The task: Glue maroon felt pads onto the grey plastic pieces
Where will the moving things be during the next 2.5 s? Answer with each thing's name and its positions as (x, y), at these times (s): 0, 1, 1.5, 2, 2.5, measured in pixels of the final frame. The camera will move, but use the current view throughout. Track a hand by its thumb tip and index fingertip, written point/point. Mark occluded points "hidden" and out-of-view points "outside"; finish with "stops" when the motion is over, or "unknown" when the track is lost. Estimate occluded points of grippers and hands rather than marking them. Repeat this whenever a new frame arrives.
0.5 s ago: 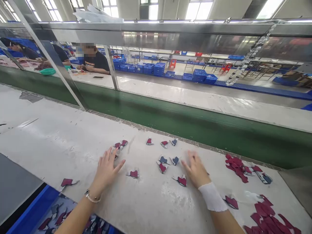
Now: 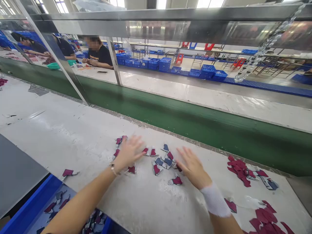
bunch of grey pieces with maroon pads: (155, 162) (141, 161) (99, 181) (58, 230) outside
left hand: (143, 151)/(143, 142) (144, 175)/(140, 155) (100, 196)/(92, 181) (44, 231)/(63, 212) outside
right hand: (177, 161)/(178, 151) (146, 162)/(143, 150) (99, 188)/(90, 179) outside/(44, 233) (56, 190)/(58, 180)

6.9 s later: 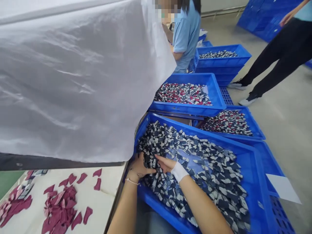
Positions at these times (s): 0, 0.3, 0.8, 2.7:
handful of grey plastic pieces: (151, 164) (146, 168) (152, 171) hidden
left hand: (153, 171)/(145, 154) (150, 181)/(136, 156) (153, 184)/(146, 159) outside/(126, 232)
right hand: (153, 156)/(151, 156) (148, 157)/(146, 158) (149, 158)/(146, 158) (180, 194)/(179, 184)

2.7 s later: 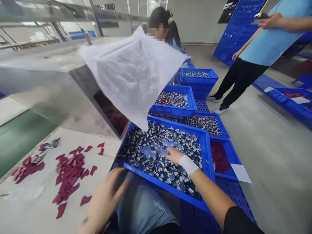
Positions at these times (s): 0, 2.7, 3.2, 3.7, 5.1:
handful of grey plastic pieces: hidden (182, 178) (182, 177) (182, 180) (178, 162)
left hand: (123, 178)/(126, 169) (181, 196)/(175, 165) (182, 194)/(173, 164) (181, 199)/(174, 163) (179, 177)/(173, 147)
right hand: (162, 156)/(161, 152) (180, 165)/(180, 164) unknown

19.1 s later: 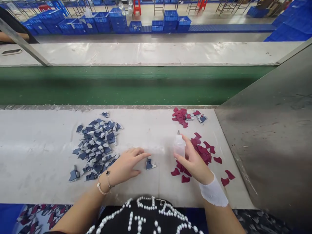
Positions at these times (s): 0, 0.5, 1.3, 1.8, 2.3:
translucent glue bottle: (179, 146) (193, 175) (175, 184) (172, 182) (171, 186)
left hand: (141, 171)/(153, 157) (148, 163)/(149, 159) (154, 178)/(147, 159) (153, 176)/(147, 162) (153, 177)/(148, 162)
right hand: (176, 151)/(178, 135) (179, 187)/(171, 159) (154, 178)/(161, 169) (150, 179)/(158, 170) (148, 181)/(156, 172)

